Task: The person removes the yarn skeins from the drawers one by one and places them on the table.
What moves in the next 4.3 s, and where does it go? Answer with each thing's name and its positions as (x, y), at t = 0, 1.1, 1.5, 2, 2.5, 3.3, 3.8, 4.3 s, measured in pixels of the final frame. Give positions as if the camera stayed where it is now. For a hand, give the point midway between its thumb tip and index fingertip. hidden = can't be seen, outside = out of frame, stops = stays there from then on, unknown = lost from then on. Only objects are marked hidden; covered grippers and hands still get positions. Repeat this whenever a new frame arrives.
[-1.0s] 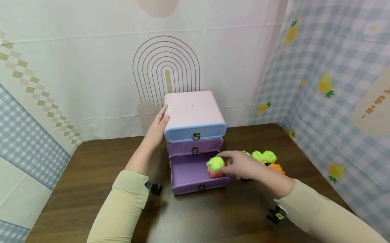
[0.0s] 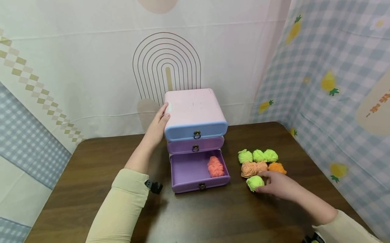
right hand: (256, 183) (256, 178) (242, 166) (222, 164) (217, 163) (214, 171) (211, 167) (213, 163)

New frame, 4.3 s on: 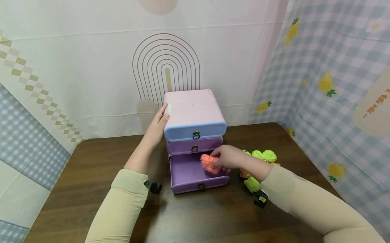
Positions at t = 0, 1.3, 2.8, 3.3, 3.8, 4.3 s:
coral pink yarn skein: (211, 164) (273, 177) (271, 181) stops
right hand: (212, 164) (274, 175) (268, 174) (245, 181) (218, 191) (208, 193)

